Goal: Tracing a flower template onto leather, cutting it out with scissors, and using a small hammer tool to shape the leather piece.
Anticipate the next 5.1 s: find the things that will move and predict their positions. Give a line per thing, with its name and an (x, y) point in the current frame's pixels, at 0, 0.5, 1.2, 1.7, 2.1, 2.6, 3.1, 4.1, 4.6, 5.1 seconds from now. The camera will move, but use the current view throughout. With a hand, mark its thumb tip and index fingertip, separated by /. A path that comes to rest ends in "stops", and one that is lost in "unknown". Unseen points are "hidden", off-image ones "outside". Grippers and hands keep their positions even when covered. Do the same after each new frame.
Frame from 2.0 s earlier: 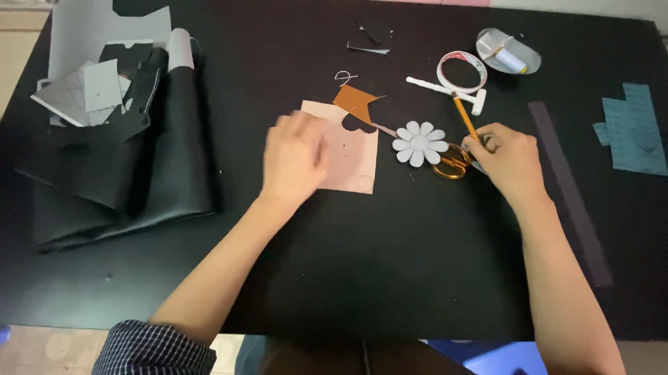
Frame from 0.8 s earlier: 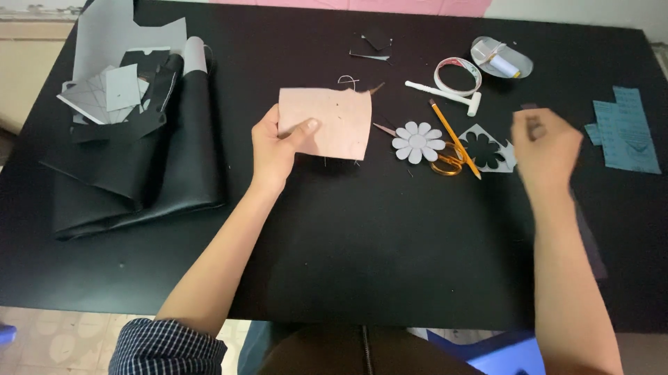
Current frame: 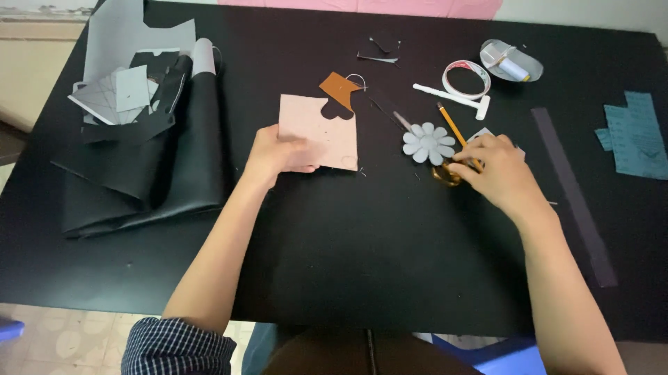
tan leather sheet with pale pink backing: (319, 131) (311, 88) (335, 98) (336, 102) (333, 103) (335, 103) (335, 102) (331, 105) (330, 108) (329, 111)
orange-handled scissors: (438, 165) (462, 172) (418, 176) (414, 177) (413, 177) (413, 179) (414, 176) (412, 181) (410, 189) (409, 192)
left hand: (310, 143)/(296, 129) (303, 109)/(298, 93) (321, 111)/(318, 108) (322, 111)/(320, 108) (319, 112)/(318, 106) (319, 113)/(317, 108) (321, 113)/(320, 107) (313, 107)/(313, 104) stops
right hand: (455, 169)/(457, 161) (487, 183)/(484, 185) (403, 190)/(412, 210) (395, 194)/(415, 212) (394, 195)/(412, 214) (393, 195)/(412, 216) (397, 191)/(414, 214) (405, 197)/(425, 224) (402, 205)/(428, 228) (403, 208)/(432, 227)

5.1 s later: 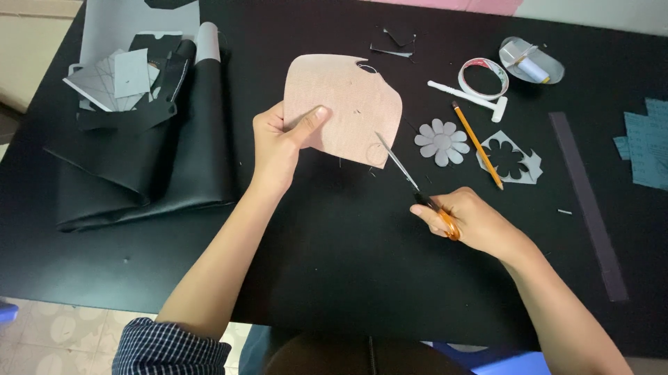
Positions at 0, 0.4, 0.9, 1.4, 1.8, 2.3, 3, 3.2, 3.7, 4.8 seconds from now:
tan leather sheet with pale pink backing: (343, 109) (343, 113) (344, 126) (364, 113) (355, 116) (354, 121) (354, 121) (355, 121) (360, 129) (366, 143)
orange-handled scissors: (420, 195) (417, 199) (406, 209) (406, 194) (398, 197) (402, 199) (401, 200) (402, 200) (409, 202) (414, 213)
left hand: (324, 102)/(322, 100) (323, 104)/(320, 101) (322, 110)/(306, 89) (361, 141)/(364, 146) (369, 141)/(372, 137) (377, 146)/(379, 141) (344, 128)/(357, 129) (344, 128)/(356, 129) (352, 129)/(364, 131) (356, 148)/(365, 144)
right hand: (414, 213)/(444, 235) (415, 218)/(446, 239) (403, 231)/(440, 249) (390, 209)/(416, 239) (387, 213)/(412, 244) (393, 216)/(414, 244) (394, 221)/(413, 246) (396, 220)/(418, 246) (406, 225)/(440, 245) (415, 236)/(450, 255)

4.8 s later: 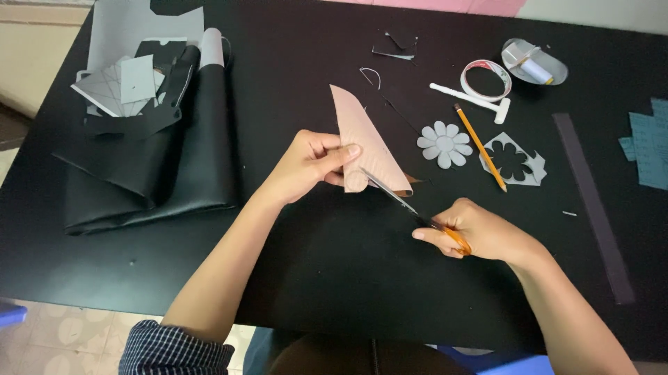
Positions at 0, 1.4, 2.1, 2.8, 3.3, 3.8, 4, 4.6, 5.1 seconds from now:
tan leather sheet with pale pink backing: (367, 146) (396, 143) (394, 150) (334, 110) (384, 132) (405, 164) stops
orange-handled scissors: (416, 215) (411, 196) (411, 206) (385, 219) (393, 201) (403, 204) stops
left hand: (357, 150)/(366, 147) (375, 151)/(378, 155) (370, 148)/(372, 150) (290, 106)/(296, 109) (370, 150)/(372, 127) (384, 173)/(374, 136) (384, 172)/(372, 139) (377, 162)/(381, 167) (374, 165)/(376, 173)
right hand: (418, 238)/(452, 257) (399, 216)/(425, 245) (399, 228)/(425, 253) (383, 234)/(402, 265) (392, 208)/(389, 243) (396, 224)/(393, 249) (395, 227)/(400, 248) (395, 224)/(410, 248) (400, 226)/(418, 251)

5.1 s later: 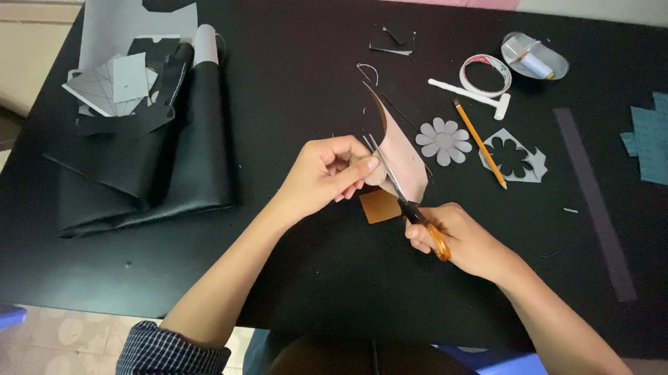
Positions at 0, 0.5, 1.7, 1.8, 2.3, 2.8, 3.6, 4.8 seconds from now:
tan leather sheet with pale pink backing: (402, 162) (402, 162) (392, 150) (392, 150) (392, 152) (391, 153) (389, 153) (376, 173)
small tan leather circle: (376, 173) (375, 174) (378, 160) (378, 161) (376, 159) (372, 156) (382, 166) (376, 160)
left hand: (371, 164)/(373, 172) (371, 165)/(377, 167) (376, 161)/(383, 157) (377, 162)/(384, 157) (373, 160)/(381, 154) (371, 155)/(378, 152) (382, 169)/(388, 168) (374, 166)/(379, 160)
right hand: (399, 226)/(417, 250) (404, 228)/(429, 255) (405, 223)/(425, 248) stops

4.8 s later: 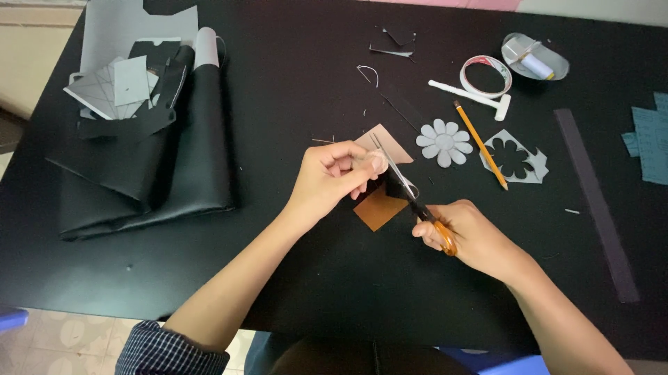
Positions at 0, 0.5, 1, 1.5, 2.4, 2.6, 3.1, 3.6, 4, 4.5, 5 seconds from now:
orange-handled scissors: (415, 204) (416, 203) (418, 203) (418, 203) (417, 203) (417, 203) (419, 202) (441, 183) (415, 177) (399, 195) (399, 195)
small tan leather circle: (377, 161) (375, 159) (373, 157) (371, 154) (366, 150) (372, 157) (370, 154) (362, 137) (366, 142) (398, 191) (411, 193)
left hand: (375, 167)/(380, 162) (373, 166)/(378, 163) (370, 162)/(375, 161) (368, 157)/(372, 158) (361, 156)/(369, 154) (366, 163)/(372, 159) (363, 156)/(369, 156) (353, 141)/(362, 141) (359, 150)/(364, 139) (392, 182)/(398, 189) (409, 193)/(406, 194)
right hand: (409, 227)/(430, 250) (409, 228)/(437, 250) (412, 229)/(434, 251) (414, 229)/(438, 250) (414, 231)/(442, 250) (415, 229)/(441, 250) (417, 231)/(442, 251) (423, 202)/(439, 225) (428, 193)/(433, 179) (407, 192)/(407, 189) (418, 193)/(410, 189)

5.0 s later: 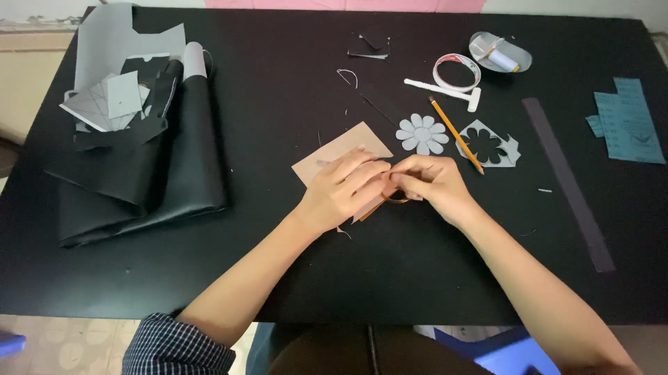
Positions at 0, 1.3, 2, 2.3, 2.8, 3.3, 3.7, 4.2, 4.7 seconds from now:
light gray flower cutout: (422, 134) (423, 139) (410, 132) (401, 154) (400, 158) (390, 150) (387, 148) (400, 158) (446, 122)
small tan leather circle: (390, 178) (422, 138) (410, 132) (400, 155) (398, 159) (389, 152) (386, 148) (400, 159) (446, 122)
left hand: (387, 177)/(385, 178) (422, 141)/(401, 126) (413, 141)/(403, 131) (404, 154)/(399, 153) (395, 154)/(395, 156) (385, 149)/(384, 144) (384, 146)/(380, 140) (401, 154)/(389, 171) (395, 179)/(399, 160)
right hand: (397, 179)/(390, 176) (433, 133)/(433, 131) (424, 137)/(420, 136) (402, 150)/(405, 152) (400, 153)/(407, 156) (445, 136)/(434, 132) (446, 134)/(431, 136) (408, 161)/(407, 157) (451, 124)/(454, 129)

